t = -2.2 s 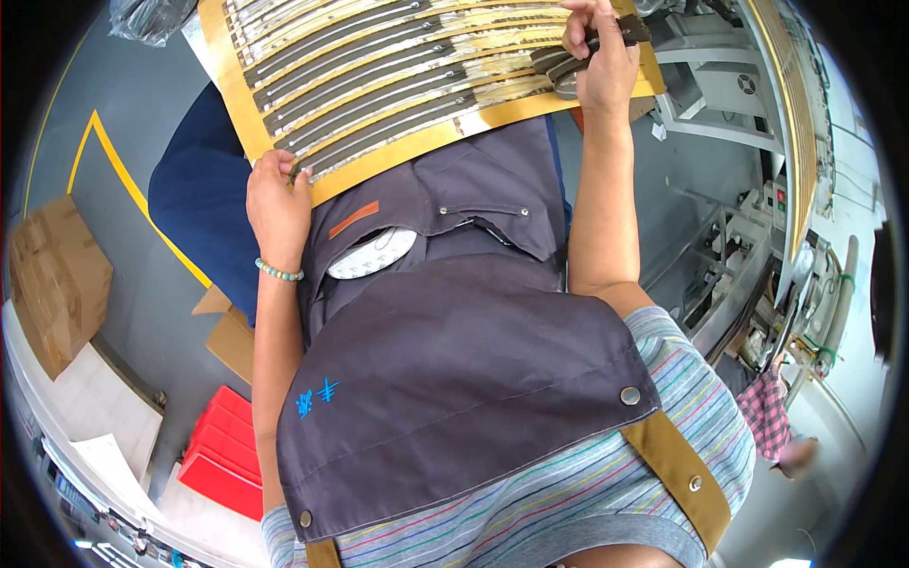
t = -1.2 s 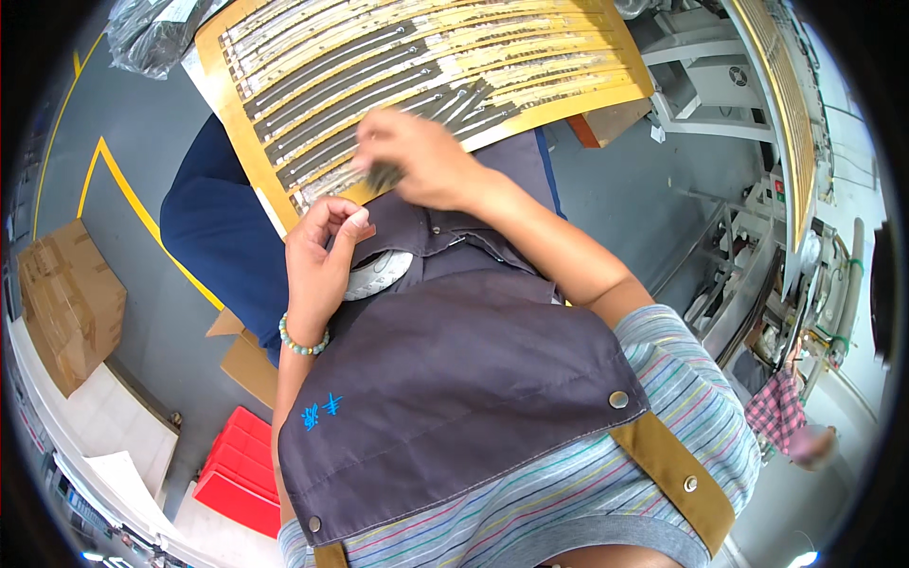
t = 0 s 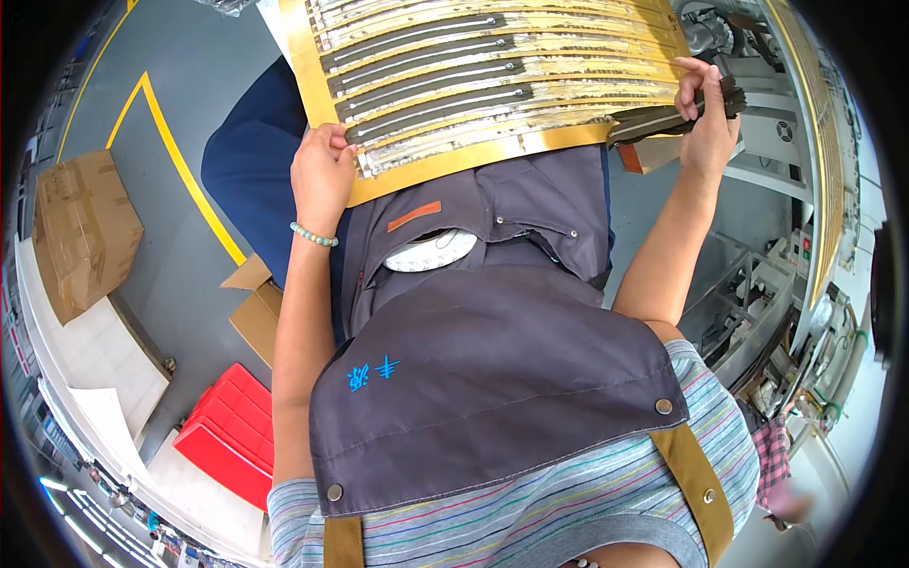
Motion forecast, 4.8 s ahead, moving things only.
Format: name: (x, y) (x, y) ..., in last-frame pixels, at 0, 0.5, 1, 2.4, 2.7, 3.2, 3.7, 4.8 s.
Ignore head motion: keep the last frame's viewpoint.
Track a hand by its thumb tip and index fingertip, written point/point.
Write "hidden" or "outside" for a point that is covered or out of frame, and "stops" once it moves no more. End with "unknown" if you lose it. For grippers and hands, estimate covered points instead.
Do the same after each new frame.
bunch of dark olive zippers: (675, 115) (666, 112) (674, 90) (239, 314) (295, 338) (313, 334) (329, 332) hidden
left hand: (349, 149)/(343, 134) (342, 140)/(342, 134) (356, 138)/(346, 140) (247, 312)/(250, 316) (297, 331)/(293, 328) (321, 332)/(319, 331) (337, 327)/(339, 330) (226, 231)/(220, 226)
right hand: (712, 68)/(680, 58) (706, 63)/(672, 54) (705, 46)/(670, 31) (762, 431)/(747, 469) (764, 499)/(749, 524) (817, 301)/(807, 264) (738, 136)/(660, 74) outside

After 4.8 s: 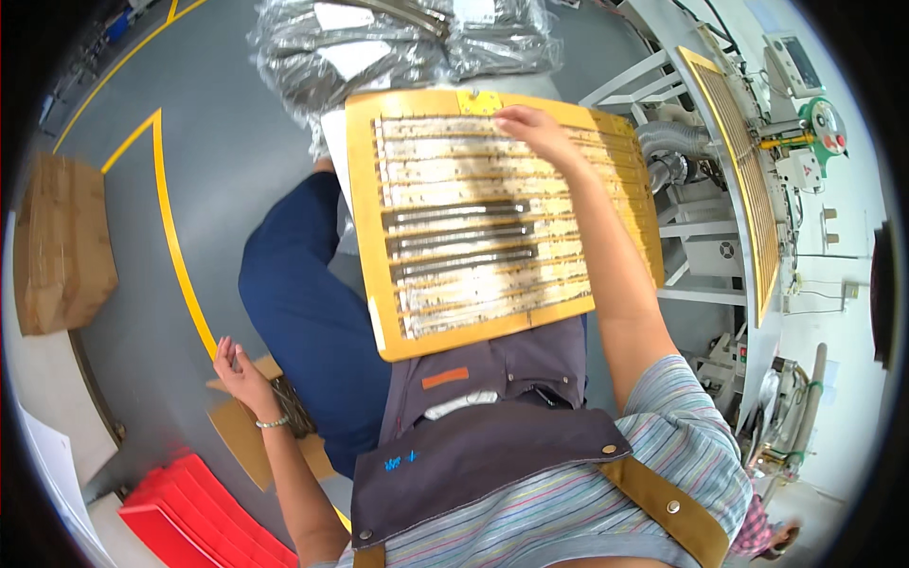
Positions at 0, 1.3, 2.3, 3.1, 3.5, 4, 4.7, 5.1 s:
bunch of dark olive zippers: (402, 11) (583, 224) (583, 221) (586, 231) stops
dark olive zipper: hidden hidden hidden (531, 341) (469, 333) (454, 288) stops
left hand: (243, 346)/(236, 338) (355, 261)/(345, 268) (546, 351)/(552, 334) (526, 351)/(522, 318) (411, 344)/(408, 342) (391, 295)/(382, 287) (384, 291)/(328, 277) (391, 289)/(340, 266)
right hand: (497, 123)/(493, 116) (581, 261)/(591, 254) (591, 240)/(594, 237) (529, 339)/(524, 328) (526, 323)/(525, 325) (512, 278)/(516, 280) stops

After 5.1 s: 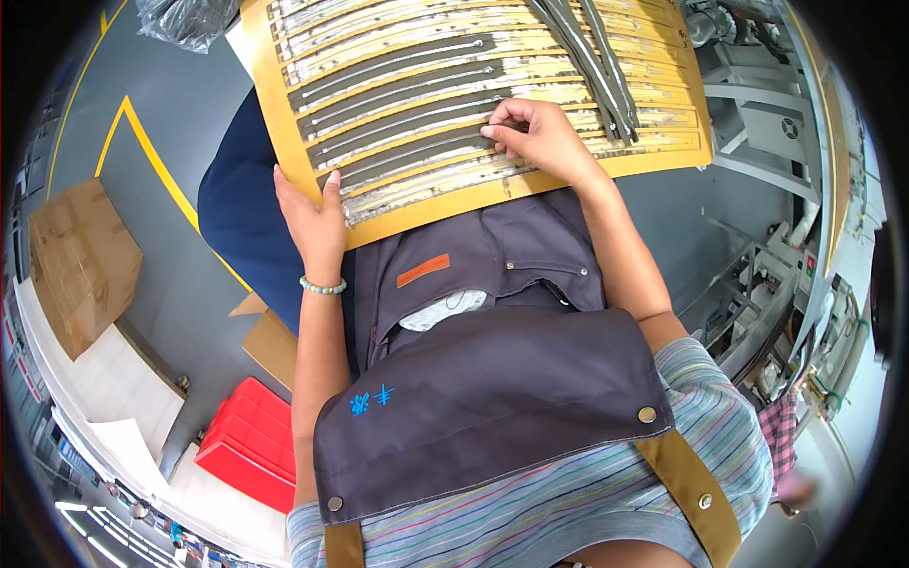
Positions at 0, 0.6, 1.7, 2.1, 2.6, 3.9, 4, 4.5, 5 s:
dark olive zipper: hidden hidden hidden hidden hidden (484, 223) (484, 230) (427, 204) (422, 183)
left hand: (337, 174)/(277, 167) (333, 175)/(279, 166) (490, 174)/(499, 143) (485, 170)/(505, 140) (488, 165)/(512, 136) (494, 223)/(490, 178) (478, 253)/(471, 232) (355, 235)/(354, 229) (341, 212)/(322, 200)
right hand: (484, 133)/(491, 135) (490, 131)/(500, 128) (513, 124)/(520, 125) (520, 137)/(521, 120) (522, 132)/(523, 121) (511, 223)/(508, 212) (517, 227)/(515, 216) (507, 187)/(509, 189) (504, 159)/(513, 161)

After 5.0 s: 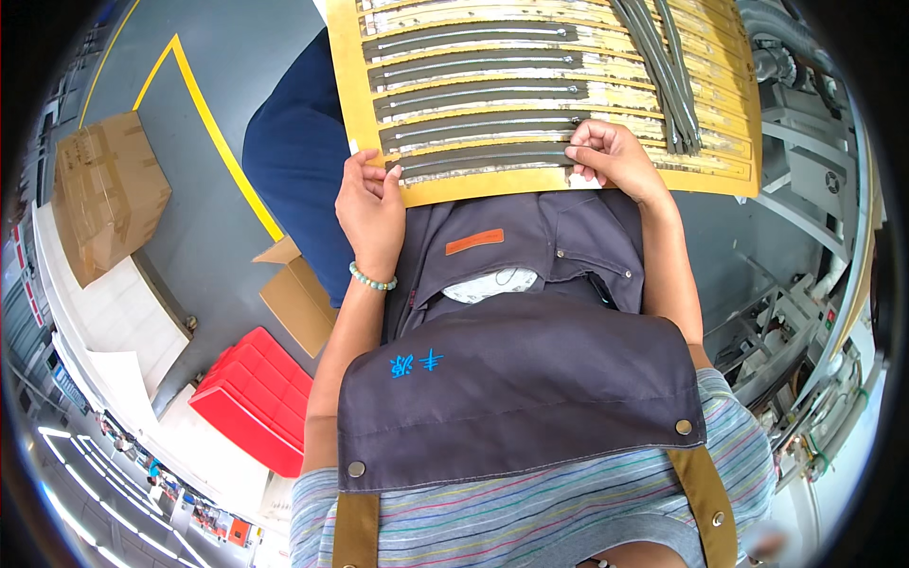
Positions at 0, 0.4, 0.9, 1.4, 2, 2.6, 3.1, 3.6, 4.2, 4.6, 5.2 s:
dark olive zipper: (483, 156) (483, 156) (486, 155) (494, 154) (505, 153) (489, 157) (487, 158) stops
left hand: (395, 171)/(378, 155) (397, 169)/(378, 153) (400, 168)/(341, 136) (394, 167)/(338, 133) (411, 155)/(364, 113) (549, 184)/(567, 163) (546, 182)/(570, 158) stops
right hand: (567, 149)/(576, 153) (566, 152)/(573, 155) (561, 151)/(573, 153) (560, 148)/(571, 149) (557, 150)/(573, 148) (585, 148)/(590, 148) stops

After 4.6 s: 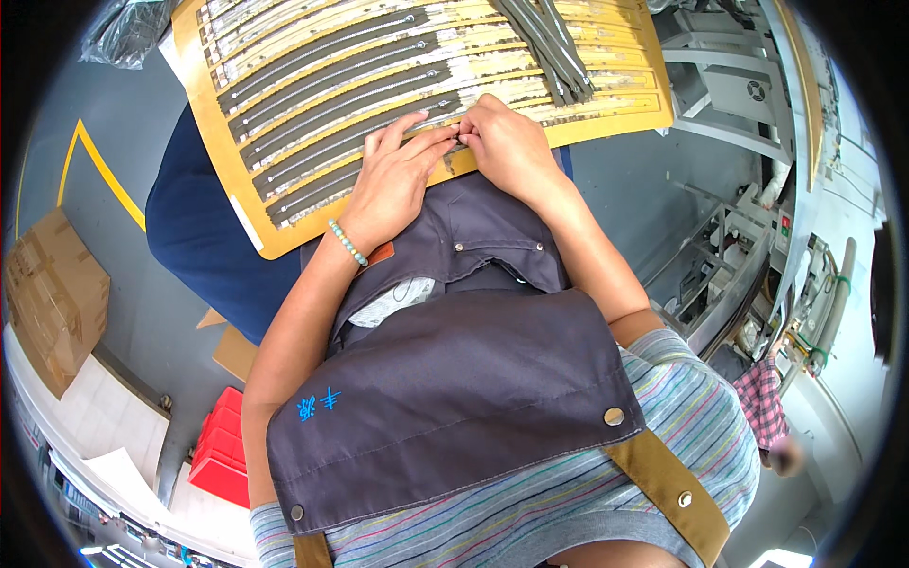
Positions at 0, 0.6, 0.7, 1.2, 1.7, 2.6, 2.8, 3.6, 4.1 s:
dark olive zipper: hidden hidden hidden hidden hidden hidden hidden (428, 171) (357, 109)
left hand: (432, 165)/(452, 143) (434, 170)/(454, 144) (451, 172)/(467, 138) (288, 202)/(220, 192) (321, 166)/(270, 150) (245, 183)/(199, 175) (259, 166)/(230, 146) (407, 176)/(409, 176) (276, 151)/(274, 153)
right hand: (467, 135)/(471, 133) (467, 135)/(470, 131) (481, 128)/(485, 124) (499, 112)/(506, 109) unknown

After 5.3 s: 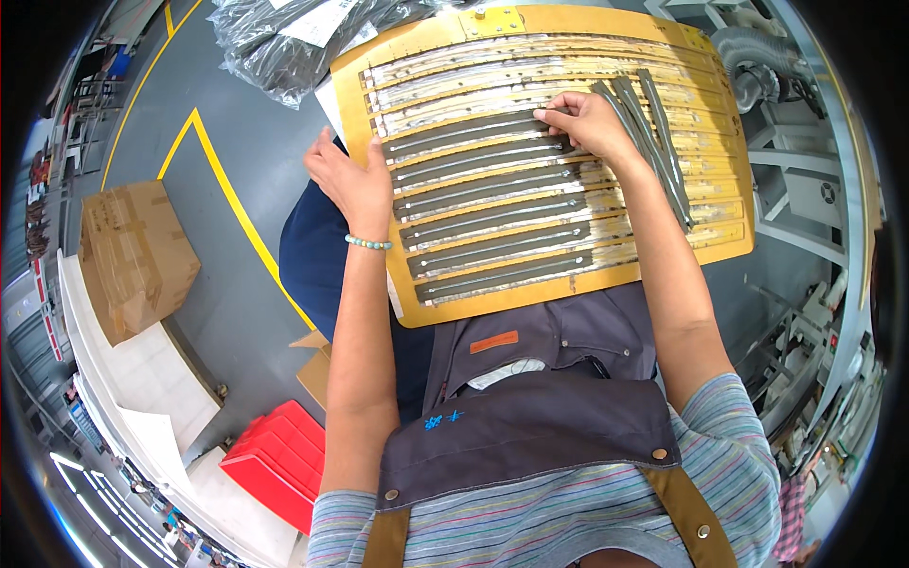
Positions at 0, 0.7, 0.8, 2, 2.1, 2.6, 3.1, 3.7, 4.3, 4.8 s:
dark olive zipper: hidden hidden hidden hidden hidden hidden hidden hidden (657, 155) (514, 224)
left hand: (377, 146)/(339, 136) (383, 144)/(330, 137) (383, 145)/(330, 137) (537, 148)/(551, 124) (534, 144)/(550, 121) (523, 140)/(550, 121) (557, 148)/(562, 121) (377, 183)/(388, 158) (532, 207)/(546, 176) (453, 236)/(454, 233)
right hand: (536, 116)/(547, 121) (534, 116)/(543, 113) (534, 115)/(544, 113) (558, 112)/(561, 114) (557, 113)/(560, 109) (561, 117)/(564, 110) (616, 133)/(619, 132) (666, 140)/(669, 139) (645, 154)/(646, 148) (582, 222)/(584, 215)

